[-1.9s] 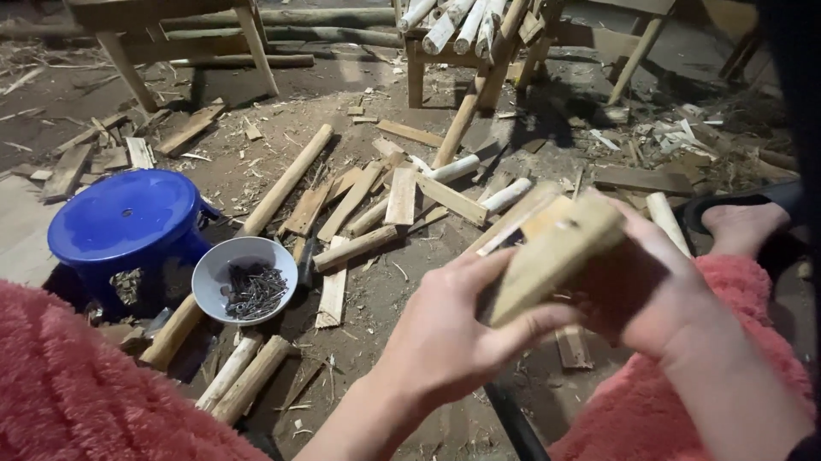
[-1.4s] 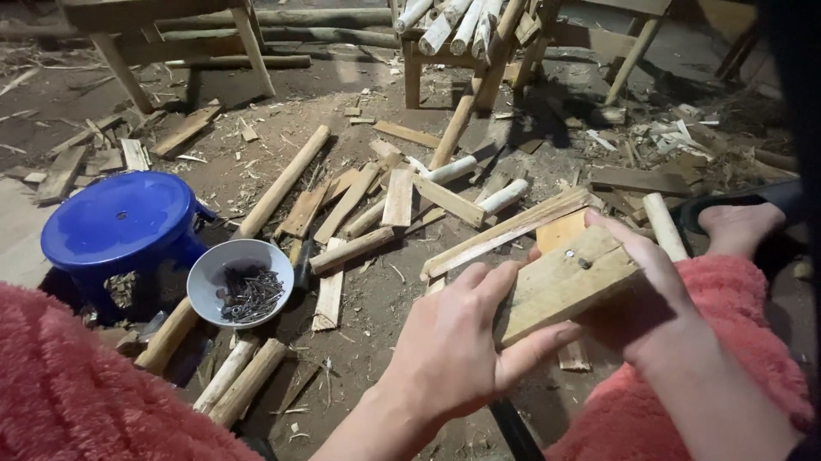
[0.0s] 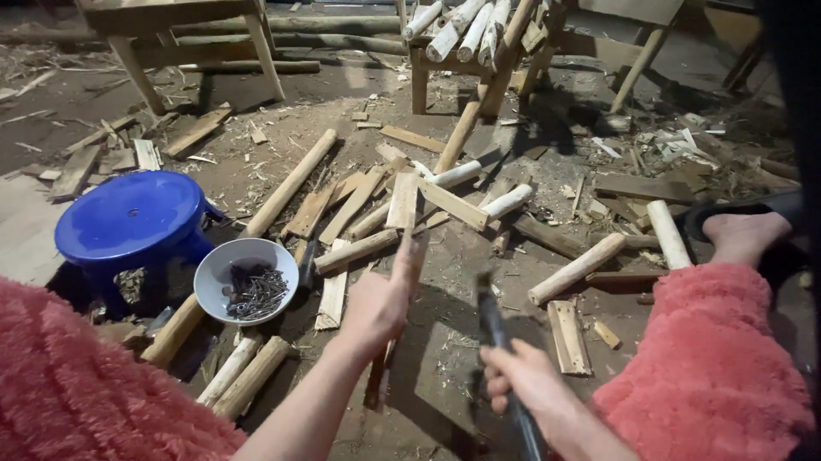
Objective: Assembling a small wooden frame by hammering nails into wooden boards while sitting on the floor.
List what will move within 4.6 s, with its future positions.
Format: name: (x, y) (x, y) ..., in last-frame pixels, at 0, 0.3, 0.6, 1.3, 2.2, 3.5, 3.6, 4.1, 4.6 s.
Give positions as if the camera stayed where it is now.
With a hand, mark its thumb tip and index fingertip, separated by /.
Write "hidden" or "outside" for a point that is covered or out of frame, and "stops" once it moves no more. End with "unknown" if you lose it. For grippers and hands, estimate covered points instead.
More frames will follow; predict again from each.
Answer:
small wooden frame: (395, 307) (421, 309) (432, 307) (444, 308) (458, 287) (445, 286) (438, 282) (437, 285) (426, 287)
black claw hammer: (507, 365) (544, 311) (564, 292) (534, 300) (555, 252) (536, 292) (527, 295) (520, 294) (488, 275)
left hand: (411, 237)/(424, 270) (425, 247)/(415, 315) (441, 249)/(425, 320) (452, 264)/(431, 313) (456, 263)/(433, 324) (422, 320)/(422, 327) (415, 305)/(417, 317) (408, 289)/(416, 296) (401, 291)/(412, 295)
right hand: (491, 358)/(481, 357) (525, 326)/(520, 316) (538, 298)/(533, 300) (527, 318)/(517, 294) (551, 280)/(525, 259) (532, 311)/(519, 310) (525, 318)/(512, 310) (516, 314)/(503, 309) (501, 293)/(499, 262)

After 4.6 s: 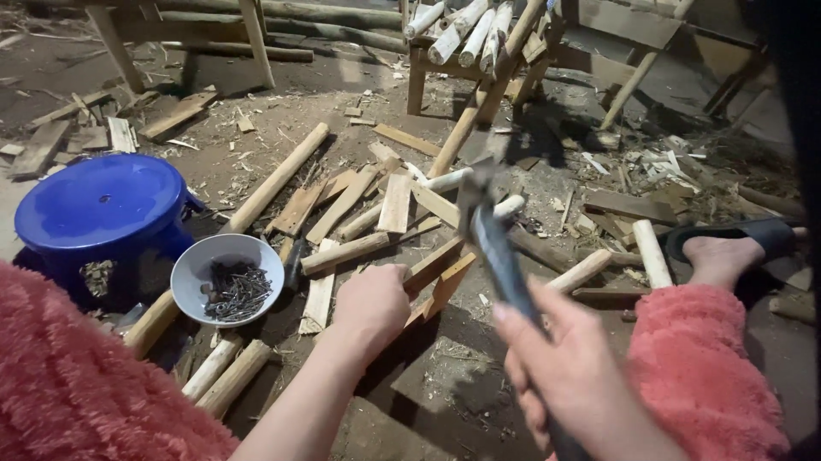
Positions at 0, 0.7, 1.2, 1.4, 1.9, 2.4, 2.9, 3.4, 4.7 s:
small wooden frame: (423, 292) (422, 301) (419, 297) (417, 294) (421, 313) (416, 320) (427, 334) (437, 328) (427, 357)
black claw hammer: (513, 292) (510, 328) (501, 303) (510, 331) (572, 281) (541, 281) (525, 279) (550, 285) (519, 326)
left hand: (398, 295)/(408, 299) (400, 294)/(407, 295) (401, 294)/(408, 295) (396, 293)/(403, 293) (408, 296)/(402, 300) (400, 296)/(398, 301) (421, 291)/(407, 305) (428, 283)/(409, 288) (405, 258)/(394, 292)
right hand: (508, 305)/(503, 272) (507, 340)/(494, 335) (504, 301)/(490, 291) (508, 342)/(497, 345) (548, 321)/(543, 252) (546, 316)/(539, 240) (544, 326)/(528, 250) (574, 341)/(548, 263) (533, 388)/(513, 302)

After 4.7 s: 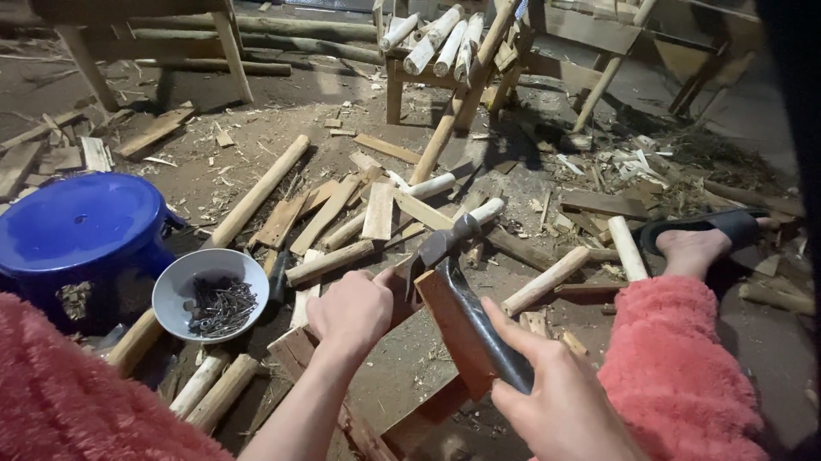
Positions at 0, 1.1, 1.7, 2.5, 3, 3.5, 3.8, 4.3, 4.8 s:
small wooden frame: (410, 365) (412, 321) (421, 301) (461, 335) (490, 288) (498, 282) (502, 281) (501, 272) (482, 263)
black claw hammer: (488, 330) (549, 345) (473, 389) (471, 399) stops
left hand: (384, 269)/(375, 303) (410, 272)/(397, 303) (412, 300)/(401, 310) (478, 360)/(451, 329) (509, 305)/(466, 317) (485, 277)/(466, 318) (494, 277)/(488, 320) (514, 289)/(476, 297) (530, 321)/(473, 287)
right hand: (510, 390)/(489, 307) (529, 320)/(530, 304) (486, 353)/(491, 346) (481, 328)/(458, 344) (524, 290)/(481, 303) (511, 262)/(485, 298) (514, 259)/(497, 288) (531, 265)/(500, 290) (529, 256)/(492, 278)

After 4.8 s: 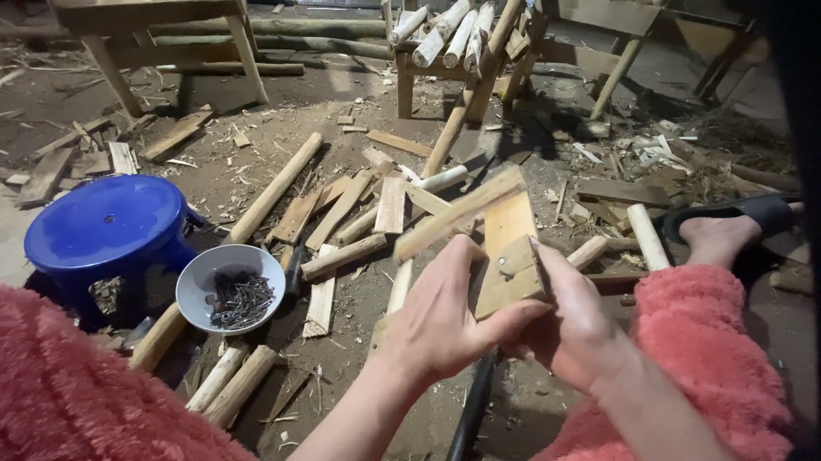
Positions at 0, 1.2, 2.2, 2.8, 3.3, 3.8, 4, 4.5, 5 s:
small wooden frame: (488, 250) (471, 231) (474, 276) (495, 274) (495, 275) (496, 275) (493, 272) (459, 280) (454, 272)
left hand: (535, 306)/(478, 274) (480, 237)/(467, 247) (474, 235)/(458, 221) (510, 267)/(498, 234) (490, 290)/(492, 235) (494, 289)/(498, 240) (522, 280)/(501, 235) (508, 249)/(498, 225) (519, 277)/(496, 230)
right hand: (537, 243)/(500, 265) (501, 264)/(478, 243) (489, 290)/(507, 246) (500, 297)/(518, 227) (500, 297)/(499, 236) (492, 301)/(495, 238) (505, 312)/(501, 234) (541, 248)/(505, 242) (534, 244)/(512, 258)

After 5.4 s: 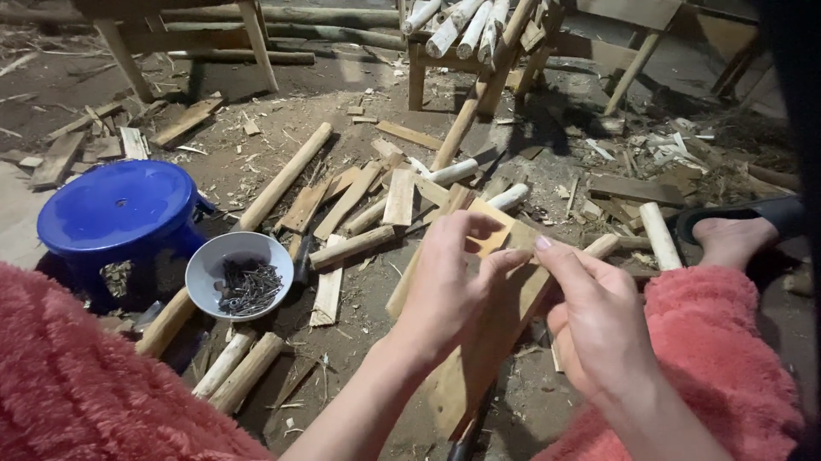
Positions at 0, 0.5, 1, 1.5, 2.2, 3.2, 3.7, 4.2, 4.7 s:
small wooden frame: (488, 295) (493, 261) (479, 218) (479, 237) (479, 256) (469, 303) (486, 290) (500, 278) (497, 303)
left hand: (523, 256)/(488, 229) (494, 236)/(485, 240) (476, 208)/(517, 206) (455, 213)/(490, 239) (477, 229)/(505, 279) (496, 293)/(492, 327) (506, 288)/(487, 332) (517, 304)/(514, 328) (516, 266)/(527, 282)
right hand: (549, 246)/(520, 252) (532, 252)/(530, 236) (495, 276)/(512, 230) (517, 263)/(500, 237) (502, 270)/(468, 285) (496, 312)/(469, 324) (502, 314)/(464, 297) (516, 335)/(485, 314) (568, 292)/(523, 293)

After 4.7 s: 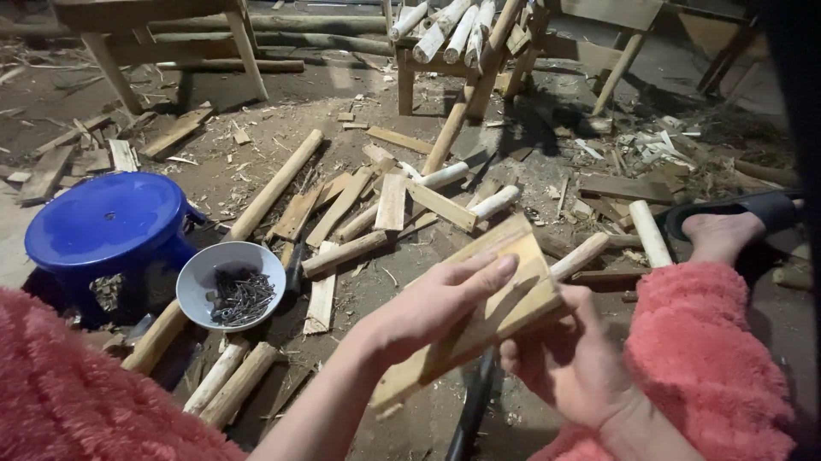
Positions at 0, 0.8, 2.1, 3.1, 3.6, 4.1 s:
small wooden frame: (488, 307) (488, 285) (510, 246) (503, 235) (463, 231) (430, 235)
left hand: (504, 270)/(517, 285) (488, 243)/(487, 284) (478, 224)/(509, 264) (506, 266)/(488, 243) (458, 220)/(466, 233) (427, 196)/(433, 226)
right hand: (557, 294)/(514, 296) (543, 253)/(500, 268) (509, 255)/(504, 226) (540, 210)/(524, 280) (627, 139)/(575, 160) unknown

